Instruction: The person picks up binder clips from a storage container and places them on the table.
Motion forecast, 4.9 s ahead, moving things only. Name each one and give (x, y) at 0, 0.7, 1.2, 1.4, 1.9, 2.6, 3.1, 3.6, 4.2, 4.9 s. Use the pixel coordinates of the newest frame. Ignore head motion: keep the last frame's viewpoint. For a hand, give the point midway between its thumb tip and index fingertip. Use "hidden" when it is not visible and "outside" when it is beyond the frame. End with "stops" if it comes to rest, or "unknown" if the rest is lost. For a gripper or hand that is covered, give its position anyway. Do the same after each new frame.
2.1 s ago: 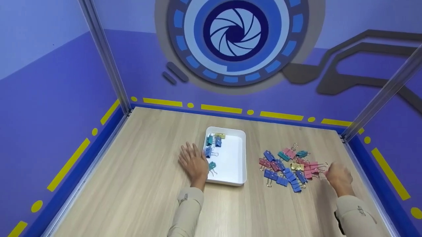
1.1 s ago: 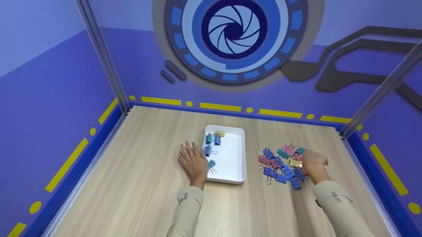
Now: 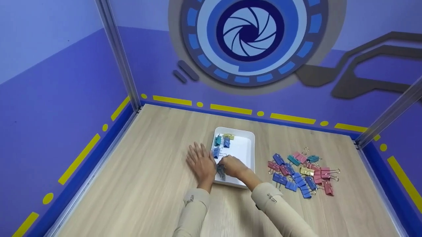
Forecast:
teal binder clip: (220, 169) (232, 167) (236, 160) (243, 152) (325, 158) (336, 192) (337, 193) stops
blue binder clip: (216, 153) (216, 153) (216, 153) (216, 153) (216, 153) (216, 153) (216, 153) (216, 153) (215, 153) (233, 154)
right hand: (225, 170) (240, 167) (244, 163) (252, 158) (328, 163) (345, 191) unknown

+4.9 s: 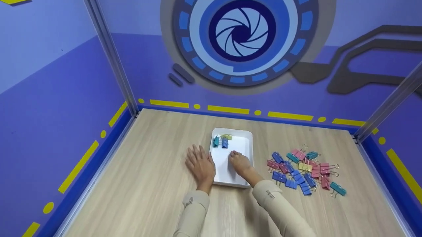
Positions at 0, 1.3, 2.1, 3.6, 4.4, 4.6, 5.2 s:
blue binder clip: (232, 155) (276, 149) hidden (338, 183) stops
blue binder clip: (225, 144) (225, 144) (225, 144) (225, 144) (225, 142) (224, 142) (230, 152)
right hand: (235, 161) (277, 152) unknown

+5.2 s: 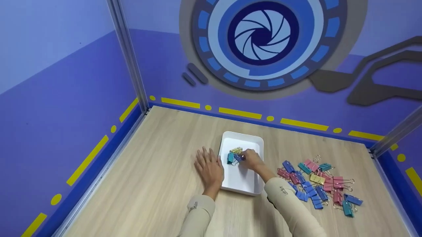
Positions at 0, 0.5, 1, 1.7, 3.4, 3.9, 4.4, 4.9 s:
blue binder clip: (240, 157) (248, 159) (260, 150) (297, 146) hidden (358, 210) stops
yellow binder clip: (237, 151) (237, 151) (237, 151) (237, 151) (237, 151) (237, 151) (239, 155) (248, 166)
right hand: (243, 161) (248, 163) (260, 160) (304, 150) (335, 173) (256, 148) (244, 159) (249, 166)

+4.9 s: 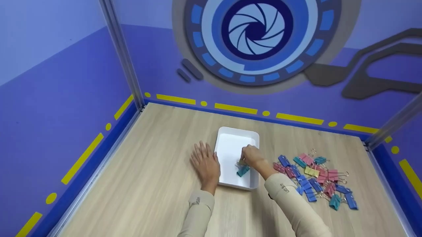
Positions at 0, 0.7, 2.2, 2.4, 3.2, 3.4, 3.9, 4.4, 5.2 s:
yellow binder clip: (242, 161) (280, 133) (290, 154) stops
teal binder clip: (243, 170) (243, 170) (243, 170) (244, 166) (260, 169) (264, 170) (270, 182) (272, 181) (272, 177)
right hand: (245, 162) (281, 137) (246, 158) (242, 167) unknown

